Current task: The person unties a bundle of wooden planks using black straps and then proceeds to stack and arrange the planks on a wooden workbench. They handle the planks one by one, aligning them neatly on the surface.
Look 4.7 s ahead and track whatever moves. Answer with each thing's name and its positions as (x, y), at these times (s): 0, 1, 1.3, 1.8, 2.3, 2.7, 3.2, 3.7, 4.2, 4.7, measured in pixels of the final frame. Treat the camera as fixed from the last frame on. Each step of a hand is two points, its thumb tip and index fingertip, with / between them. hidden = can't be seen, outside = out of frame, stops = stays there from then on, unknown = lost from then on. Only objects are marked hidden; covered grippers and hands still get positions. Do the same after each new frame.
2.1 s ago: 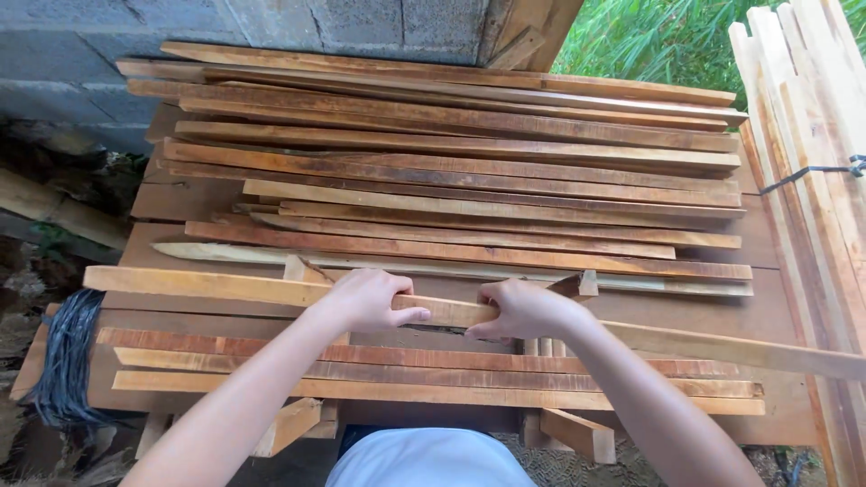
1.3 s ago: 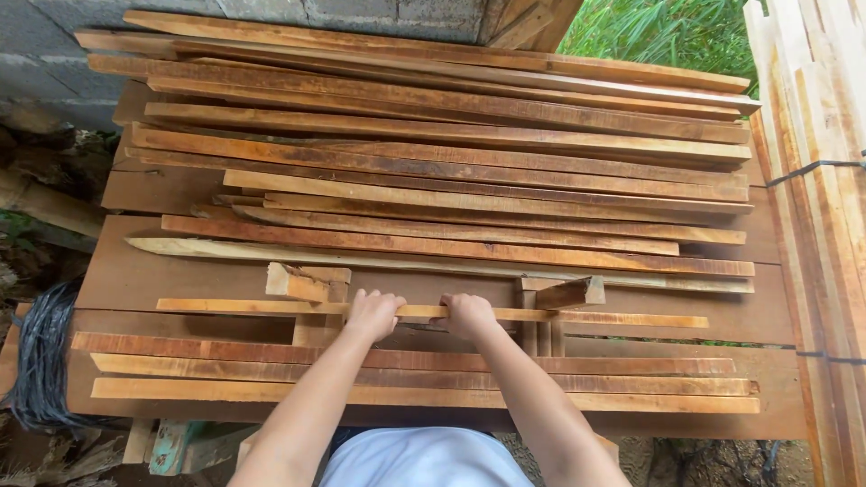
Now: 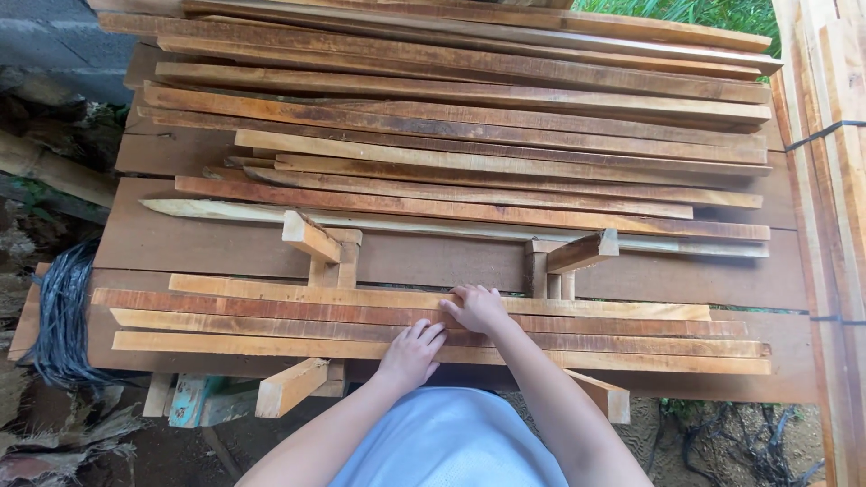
pale yellow wooden plank: (436, 300) (436, 299) (436, 299) (437, 319) (437, 347) (438, 317) (435, 345) (434, 353) (443, 355) (444, 351)
reddish-brown wooden plank: (413, 317) (413, 317) (413, 317) (413, 317) (413, 317) (421, 283) (420, 280) (420, 280) (420, 280) (425, 298)
tan plank with angled end: (436, 335) (436, 335) (436, 335) (436, 335) (436, 335) (437, 299) (438, 297) (438, 297) (438, 297) (445, 314)
light orange wooden plank: (438, 353) (438, 353) (438, 353) (438, 353) (438, 353) (438, 315) (439, 314) (439, 314) (439, 314) (447, 331)
left hand: (435, 363)/(444, 333) (434, 362)/(443, 330) (434, 361)/(444, 330) (419, 336)/(423, 310) (406, 358)/(413, 334) (406, 327)/(416, 308) (409, 355)/(413, 336) (404, 364)/(407, 345) (410, 364)/(415, 351) (411, 358)/(414, 359)
right hand: (444, 302)/(451, 297) (442, 305)/(452, 296) (443, 305)/(453, 296) (451, 335)/(453, 313) (458, 365)/(454, 330) (462, 330)/(461, 298) (464, 358)/(463, 336) (459, 368)/(459, 345) (439, 285)/(456, 266) (435, 317)/(453, 297)

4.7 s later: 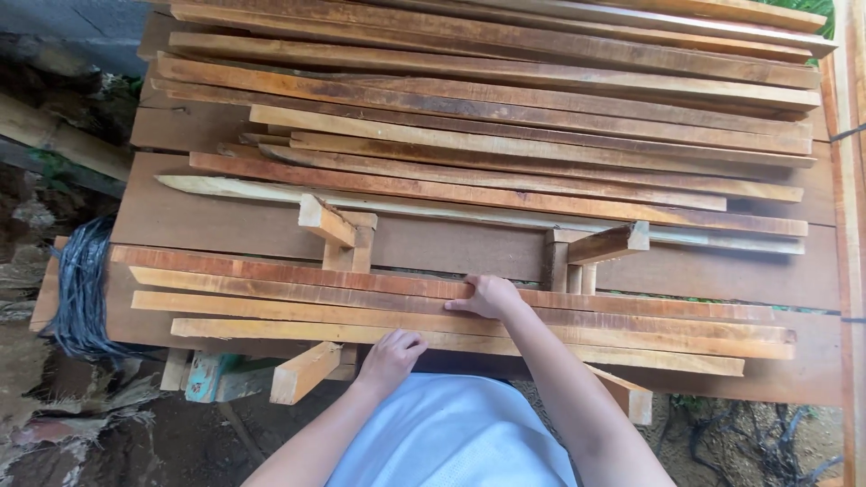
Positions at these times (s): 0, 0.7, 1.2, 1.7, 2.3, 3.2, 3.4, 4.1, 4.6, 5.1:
orange plank with dark stain: (484, 108) (484, 108) (484, 108) (484, 108) (484, 108) (484, 108) (484, 108) (465, 118) (473, 121) (473, 121)
left hand: (419, 348)/(422, 349) (424, 350)/(431, 330) (429, 353)/(431, 328) (429, 352)/(433, 332) (428, 354)/(431, 332) (452, 303)/(435, 284) (455, 250)/(445, 231) (423, 148)/(418, 117) (432, 109)/(421, 92) (412, 88)/(406, 69)
right hand: (445, 307)/(464, 287) (443, 306)/(465, 289) (441, 308)/(465, 290) (440, 309)/(463, 290) (440, 298)/(462, 291) (457, 266)/(466, 272) (500, 206)/(514, 197) (521, 160)/(550, 122) (543, 112)/(562, 93) (566, 107)/(565, 84)

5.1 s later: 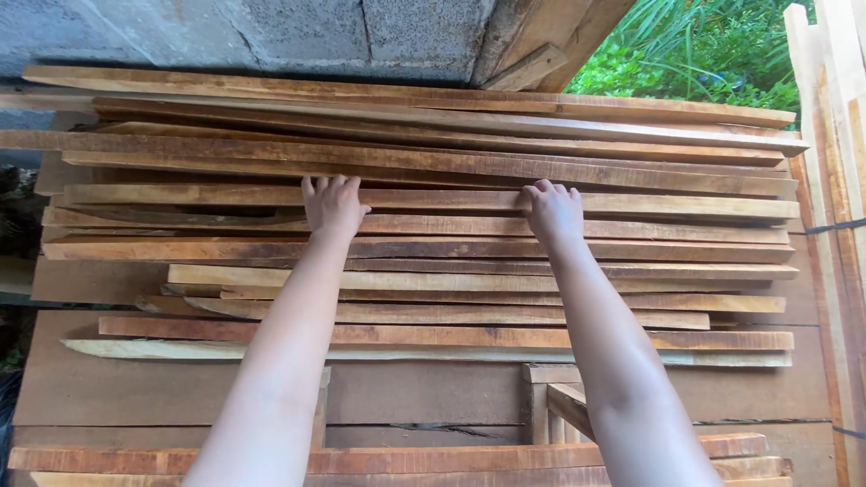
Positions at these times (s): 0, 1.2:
thick tan wooden plank: (440, 199) outside
left hand: (360, 208)/(353, 186) outside/(308, 465)
right hand: (529, 216)/(526, 192) outside/(549, 456)

